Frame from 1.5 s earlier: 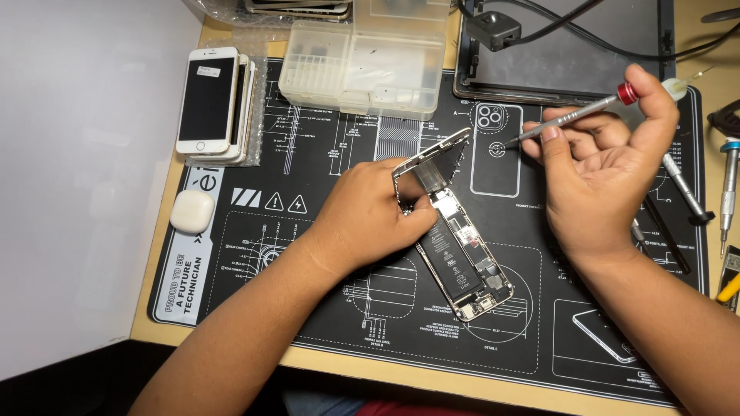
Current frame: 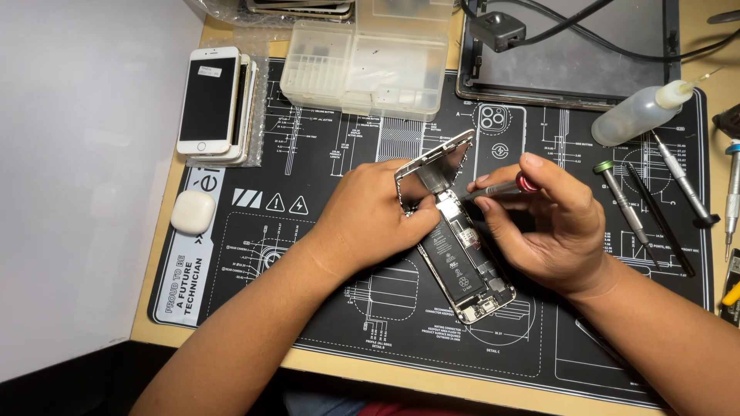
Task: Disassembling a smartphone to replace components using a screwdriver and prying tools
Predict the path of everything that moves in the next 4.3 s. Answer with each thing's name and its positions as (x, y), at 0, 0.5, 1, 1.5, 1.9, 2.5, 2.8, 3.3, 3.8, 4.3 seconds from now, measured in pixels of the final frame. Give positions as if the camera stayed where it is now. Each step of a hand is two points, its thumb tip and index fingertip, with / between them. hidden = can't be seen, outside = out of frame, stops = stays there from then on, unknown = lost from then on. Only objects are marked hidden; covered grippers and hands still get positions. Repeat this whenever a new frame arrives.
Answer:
silver screwdriver with red cap: (497, 188) (495, 189) (486, 189) stops
right hand: (482, 210)/(528, 161) (480, 207)/(523, 161) (474, 206)/(505, 167) (470, 203)/(504, 166) (468, 203)/(504, 169) (471, 204)/(505, 173) (470, 203)/(506, 173) (477, 205)/(503, 171) (475, 205)/(501, 178) (478, 201)/(506, 170)

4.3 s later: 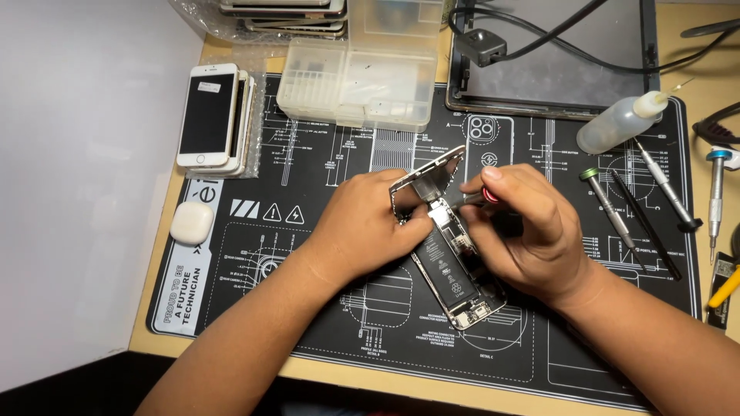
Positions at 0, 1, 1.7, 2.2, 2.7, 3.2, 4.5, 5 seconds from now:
silver screwdriver with red cap: (472, 199) (470, 199) (471, 202) (471, 202) (492, 202) (555, 132) (550, 139) (549, 143)
left hand: (422, 210)/(421, 212) (421, 217)/(412, 214) (426, 220)/(429, 204) (427, 223)/(435, 198) (426, 219)/(431, 202) (418, 219)/(416, 214) stops
right hand: (467, 207)/(491, 177) (474, 206)/(494, 182) (457, 208)/(482, 173) (461, 208)/(482, 175) (477, 207)/(472, 193) (541, 142)/(603, 95) (543, 144)/(595, 95) (538, 143)/(602, 93)

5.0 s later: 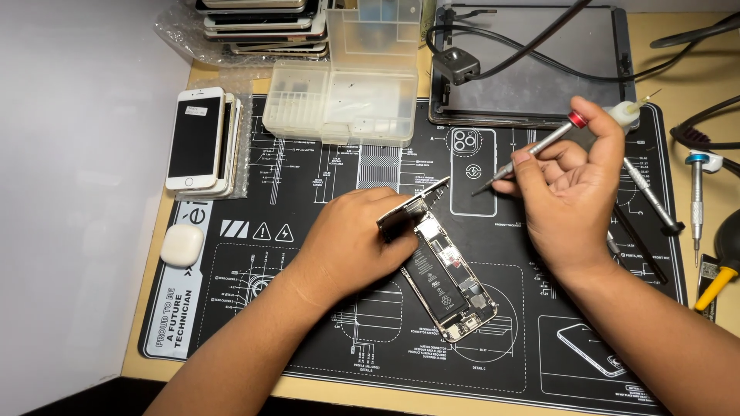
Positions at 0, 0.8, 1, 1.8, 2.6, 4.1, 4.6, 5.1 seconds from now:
silver screwdriver with red cap: (528, 155) (522, 157) (522, 156) (525, 155) (483, 235) (440, 215) (430, 224) (425, 225)
right hand: (518, 155)/(576, 106) (512, 155)/(561, 106) (512, 154)/(561, 106) (515, 152)/(565, 106) (470, 248)/(527, 219) (426, 226)/(452, 192) (441, 229)/(442, 203) (421, 230)/(431, 210)

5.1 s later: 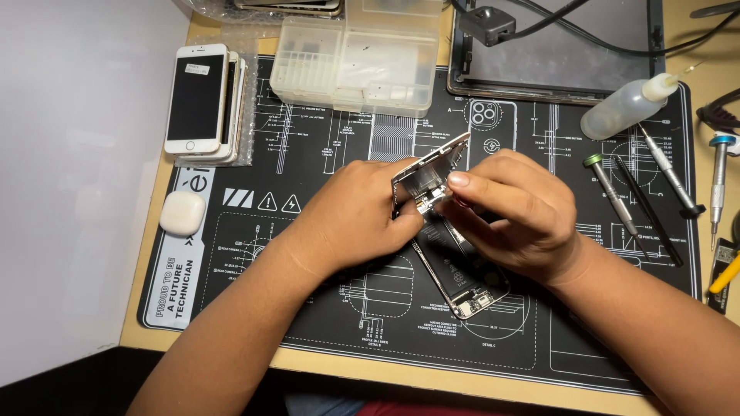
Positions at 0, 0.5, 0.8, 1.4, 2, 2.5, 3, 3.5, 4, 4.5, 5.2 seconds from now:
white iPhone under repair: (449, 237) (444, 244) (445, 241) (446, 245) (459, 248) (466, 252) (461, 255) (456, 255) (452, 242) (452, 228) (480, 223)
silver screwdriver with red cap: (449, 196) (449, 196) (450, 191) (443, 198) (610, 153) (547, 325) (517, 315) (507, 316) (507, 286) (510, 251) (611, 226)
left hand: (410, 205)/(417, 193) (419, 206)/(412, 204) (415, 206)/(412, 203) (420, 206)/(415, 201) (411, 224)/(440, 198) (418, 224)/(443, 188) (407, 231)/(436, 189) (421, 213)/(431, 191) (417, 203)/(426, 188) (414, 207)/(422, 189) (418, 194)/(431, 176)
right hand: (442, 203)/(457, 180) (446, 211)/(449, 187) (441, 217)/(443, 183) (439, 202)/(435, 187) (602, 181)/(590, 146) (458, 354)/(539, 267) (450, 322)/(506, 277) (458, 314)/(504, 260) (475, 289)/(509, 231) (493, 265)/(504, 199) (566, 227)/(529, 212)

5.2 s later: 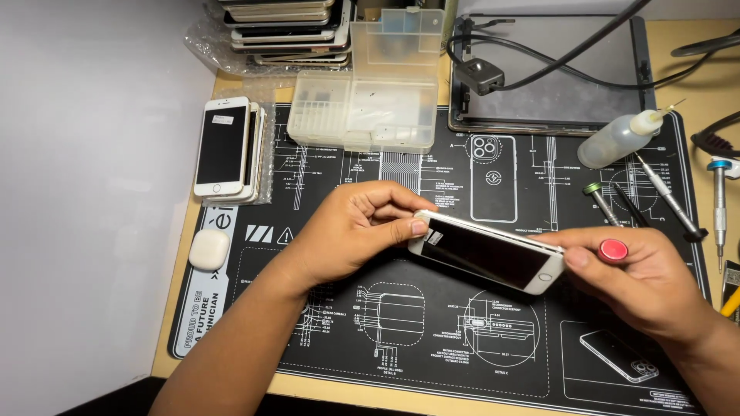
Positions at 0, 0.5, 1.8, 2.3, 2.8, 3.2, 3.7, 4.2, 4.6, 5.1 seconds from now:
white iPhone under repair: (486, 253) (501, 246) (489, 290) (477, 248) (469, 255) (467, 262) (474, 241) (446, 260) (377, 230) (379, 232)
silver screwdriver with red cap: (613, 253) (627, 290) (566, 370) (583, 309) (561, 309) (560, 318) (561, 321) (501, 354) (545, 197) (522, 182)
left hand: (425, 228)/(437, 211) (427, 229)/(436, 212) (495, 296)/(507, 286) (457, 253)/(439, 232) (475, 272)/(468, 250) (474, 284)/(462, 265) (454, 225)/(430, 159) (457, 212)/(452, 215) (388, 168)/(388, 190) (398, 173)/(388, 192)
right hand: (569, 255)/(533, 240) (581, 276)/(552, 247) (525, 339)/(514, 306) (542, 278)/(531, 247) (533, 279)/(517, 251) (535, 289)/(517, 257) (529, 280)/(524, 256) (455, 339)/(473, 295) (541, 208)/(527, 181) (521, 194)/(532, 190)

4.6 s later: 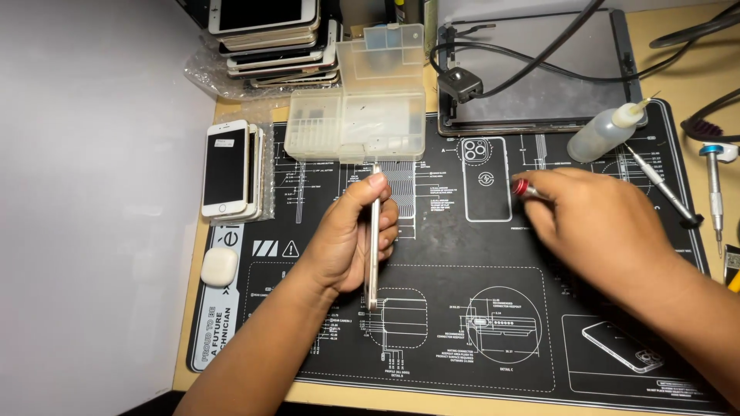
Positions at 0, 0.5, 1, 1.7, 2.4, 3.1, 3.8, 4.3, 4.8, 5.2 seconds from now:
white iPhone under repair: (373, 237) (376, 238) (410, 233) (445, 259) (448, 259) (448, 257) (447, 259) (447, 266) (437, 252) (422, 243)
silver screwdriver with red cap: (536, 193) (515, 180) (506, 210) (502, 246) (503, 248) (501, 244) (502, 243) (501, 242) (506, 212) (486, 181)
left hand: (379, 177)/(382, 198) (389, 181)/(382, 199) (443, 250)/(394, 209) (455, 262)/(427, 248) (454, 261)/(429, 246) (453, 259)/(428, 246) (454, 266)/(429, 246) (460, 269)/(433, 245) (464, 266)/(431, 217) (460, 258)/(412, 217)
right hand: (533, 204)/(518, 179) (515, 191)/(526, 187) (490, 215)/(483, 224) (479, 254)/(473, 261) (487, 256)/(477, 262) (480, 251)/(475, 255) (467, 252)/(465, 260) (464, 255)/(453, 267) (479, 226)/(463, 226) (500, 197)/(482, 163)

